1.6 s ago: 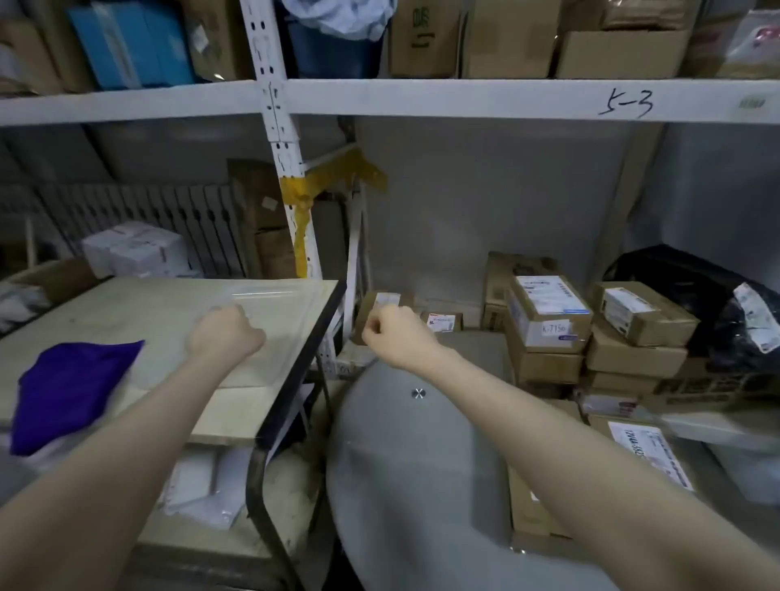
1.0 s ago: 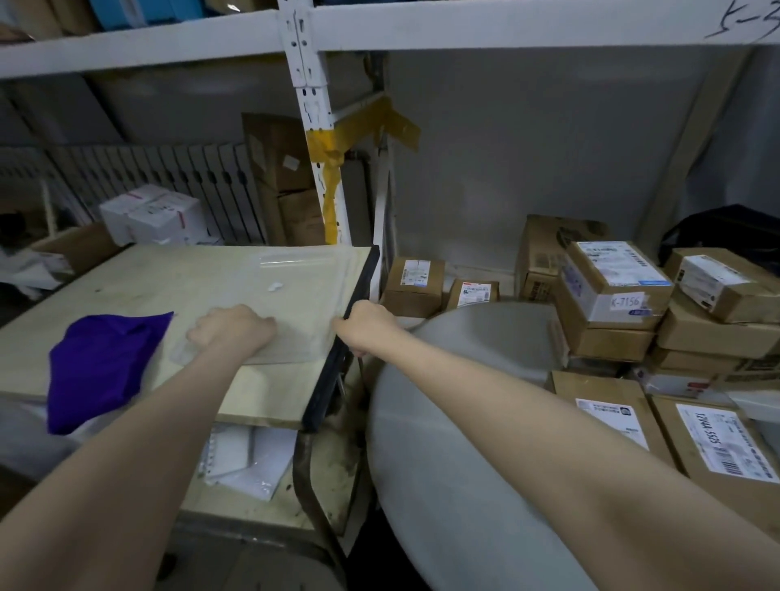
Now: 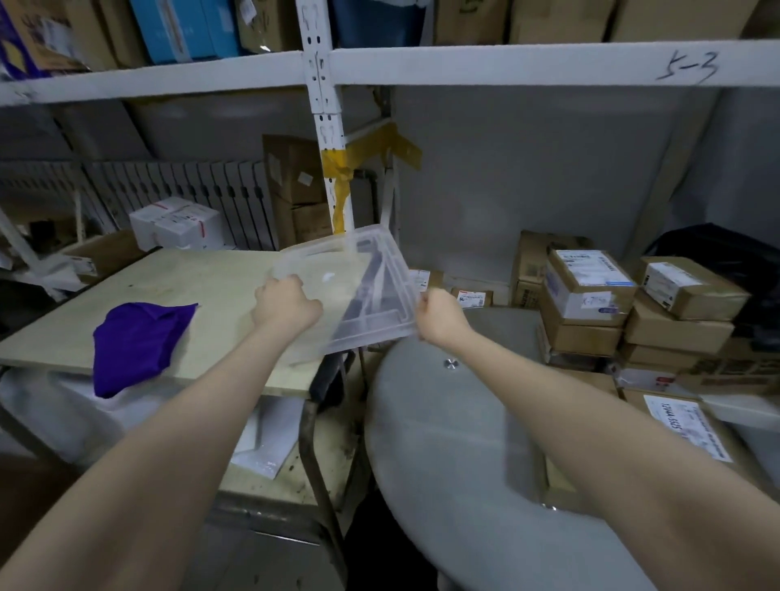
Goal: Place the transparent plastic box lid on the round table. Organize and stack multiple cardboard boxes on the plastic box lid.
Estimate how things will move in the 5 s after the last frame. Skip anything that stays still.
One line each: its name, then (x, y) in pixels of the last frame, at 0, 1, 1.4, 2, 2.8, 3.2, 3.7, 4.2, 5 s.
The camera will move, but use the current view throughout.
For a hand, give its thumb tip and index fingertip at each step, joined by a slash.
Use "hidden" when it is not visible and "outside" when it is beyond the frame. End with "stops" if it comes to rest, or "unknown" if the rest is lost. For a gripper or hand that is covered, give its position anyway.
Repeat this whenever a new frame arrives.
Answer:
transparent plastic box lid: (344, 292) (463, 360) (458, 381) stops
long flat cardboard box with centered label: (573, 451) (573, 451) (573, 451) (573, 451) (571, 384) (550, 383) (550, 375) (496, 346) (477, 316)
left hand: (310, 302)/(295, 288) (419, 380)/(404, 366) (418, 402)/(403, 389) (526, 405)/(515, 406) (577, 353)/(549, 368) (525, 349)/(525, 356) (535, 374)/(527, 378) (486, 341)/(473, 334) (443, 340)/(447, 302)

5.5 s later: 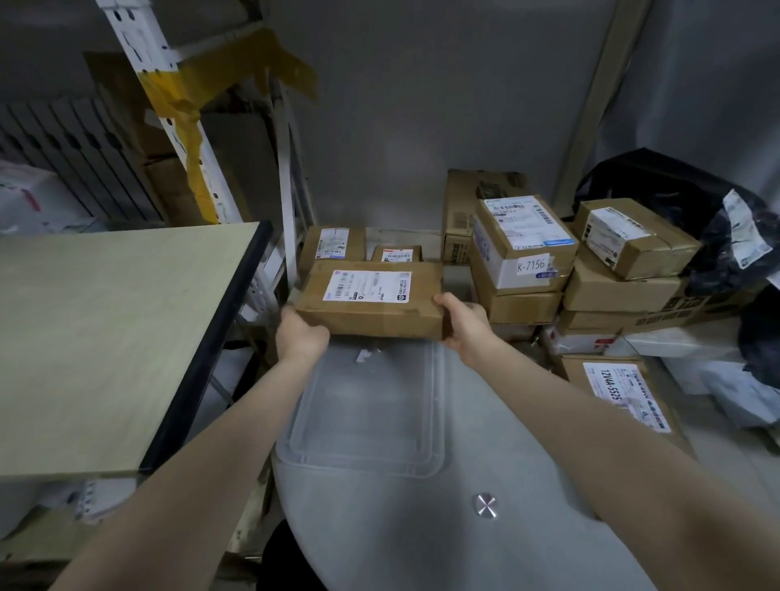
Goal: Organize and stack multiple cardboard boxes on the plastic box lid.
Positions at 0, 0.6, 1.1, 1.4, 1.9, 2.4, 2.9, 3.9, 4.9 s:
long flat cardboard box with centered label: (369, 299) (382, 316) (393, 344) stops
flat cardboard box labeled 12V4A-5525: (628, 414) (628, 414) (628, 414) (628, 414) (628, 414) (624, 432) (510, 382) (373, 301) (385, 300)
left hand: (320, 330)/(297, 309) (337, 346)/(313, 330) (373, 329)/(336, 305) (441, 303)/(426, 278) (519, 352)/(528, 348) (606, 453)/(579, 437) (506, 339)/(496, 352) (278, 278)/(316, 288) (339, 299)/(329, 299)
right hand: (433, 298)/(440, 304) (446, 317)/(452, 314) (475, 293)/(475, 267) (530, 244)/(584, 200) (573, 360)/(593, 340) (644, 418)/(681, 413) (572, 449)/(553, 378) (443, 325)/(446, 303) (434, 304)/(441, 306)

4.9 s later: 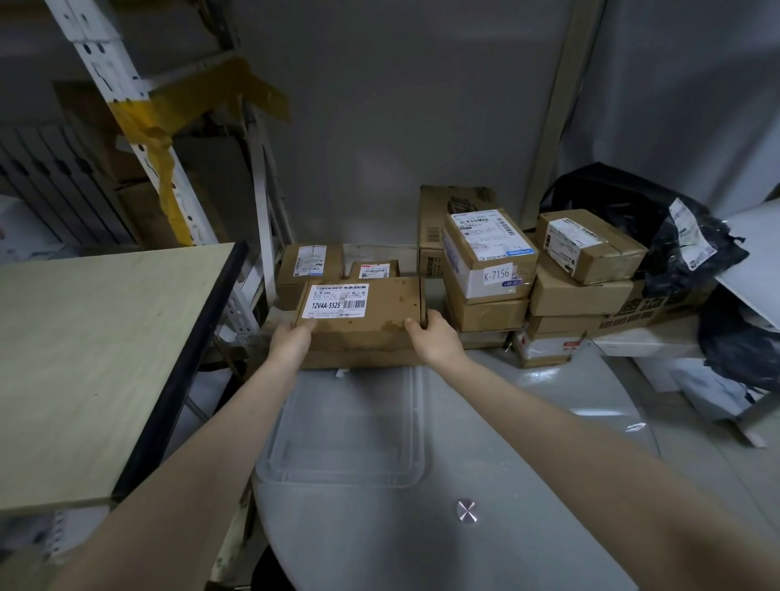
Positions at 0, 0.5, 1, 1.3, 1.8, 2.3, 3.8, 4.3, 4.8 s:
small taped cardboard box: (590, 246) (590, 246) (590, 246) (595, 236) (535, 255) (480, 388) (466, 383) stops
plain stained cardboard box: (579, 292) (579, 292) (579, 292) (579, 292) (579, 292) (586, 276) (624, 331) (467, 339) (353, 279)
left hand: (315, 315)/(306, 316) (326, 318)/(296, 309) (467, 281)/(447, 259) (487, 272)/(467, 248) (488, 223)/(478, 244) (481, 394)/(437, 354) (456, 353)/(450, 369) (368, 353)/(381, 359) (297, 294)/(302, 298)
right hand: (409, 316)/(416, 317) (437, 308)/(439, 284) (583, 265)/(675, 241) (581, 260)/(647, 236) (597, 251)/(559, 258) (570, 304)/(634, 276) (730, 350)/(604, 353) (533, 360)/(487, 345) (331, 317)/(393, 268)

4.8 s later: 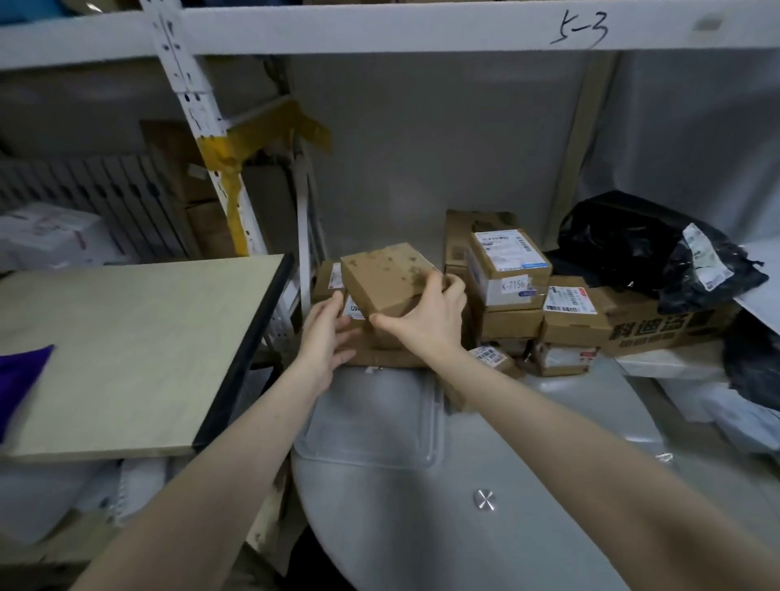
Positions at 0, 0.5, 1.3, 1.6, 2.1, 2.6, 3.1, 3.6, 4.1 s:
plain stained cardboard box: (390, 281) (359, 284) (363, 291) (366, 290) (359, 294) stops
cardboard box labeled K-7156: (508, 268) (508, 268) (508, 268) (506, 252) (508, 274) (479, 338) (465, 364) (404, 408) (349, 384)
left hand: (342, 294)/(344, 299) (336, 284)/(326, 272) (346, 298)/(310, 286) (364, 288)/(331, 267) (439, 261)/(437, 259) (431, 279)/(426, 319) (428, 309)/(408, 336) (389, 373)/(380, 356) (332, 371)/(317, 382)
right hand: (370, 313)/(423, 275) (422, 313)/(422, 289) (474, 285)/(554, 248) (491, 275)/(559, 249) (555, 274)/(524, 282) (523, 315)/(487, 347) (507, 329)/(481, 363) (442, 438)/(447, 371) (377, 420)/(395, 339)

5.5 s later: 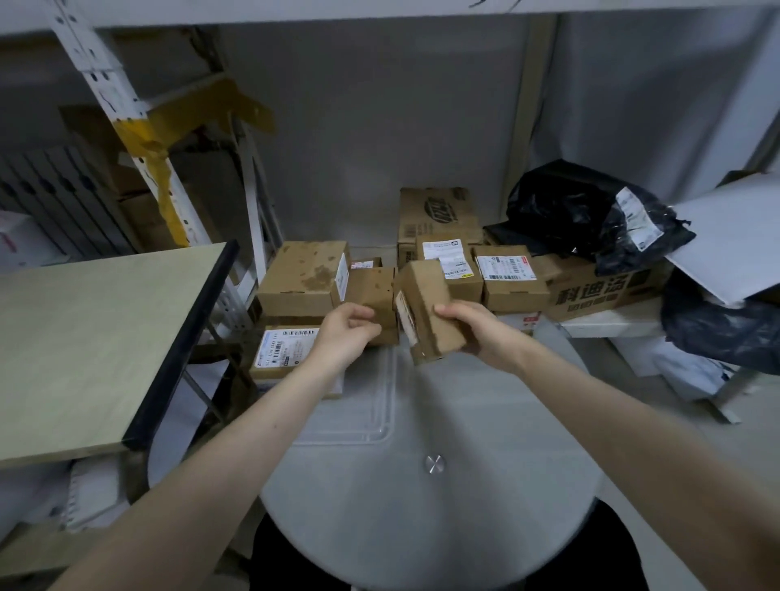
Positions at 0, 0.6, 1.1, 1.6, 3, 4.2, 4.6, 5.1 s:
small taped cardboard box: (429, 311) (437, 313) (397, 307) (406, 267) (371, 270) stops
cardboard box with yellow-marked label: (450, 266) (450, 266) (450, 266) (450, 266) (443, 252) (443, 323) (398, 359) (369, 333)
left hand: (378, 324)/(376, 313) (404, 296)/(407, 293) (398, 285)/(395, 284) (325, 278)/(315, 262) (362, 280)/(342, 248) (381, 272)/(379, 298) (364, 335)/(353, 312) (323, 354)/(314, 292)
right hand: (429, 308)/(422, 308) (455, 300)/(422, 308) (417, 299)/(411, 296) (409, 270)/(410, 270) (424, 267)/(472, 254) (493, 288)/(443, 354) (467, 315)/(441, 363) (437, 344)/(419, 339)

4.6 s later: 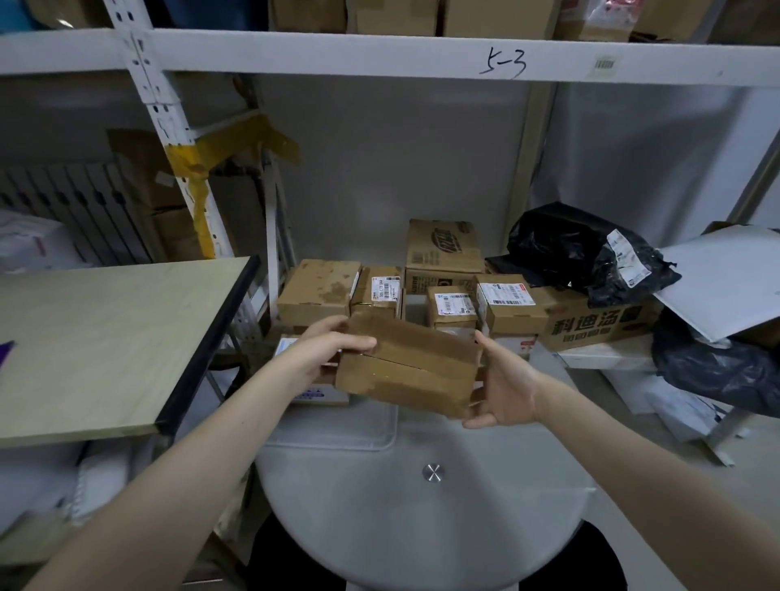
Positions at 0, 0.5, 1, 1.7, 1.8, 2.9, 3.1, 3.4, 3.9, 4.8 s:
cardboard box with yellow-marked label: (408, 364) (385, 338) (403, 353) (314, 343) stops
flat cardboard box with red-marked label: (509, 302) (509, 302) (509, 302) (509, 302) (509, 302) (505, 295) (505, 297) (498, 275) (425, 294) (344, 285)
left hand: (378, 342)/(368, 323) (339, 358)/(334, 302) (305, 366)/(291, 345) (274, 340)/(260, 343) (278, 343)/(261, 343) (409, 297)/(407, 280) (416, 295)/(414, 278) (411, 291)/(409, 274) (407, 269)/(383, 263) (281, 304)/(272, 295)
right hand: (471, 331)/(445, 376) (444, 351)/(426, 351) (444, 381)/(447, 342) (342, 380)/(367, 318) (343, 372)/(370, 319) (485, 316)/(539, 301) (484, 320)/(532, 305) (502, 284)/(524, 284) (476, 278)/(433, 315) (375, 309)/(393, 276)

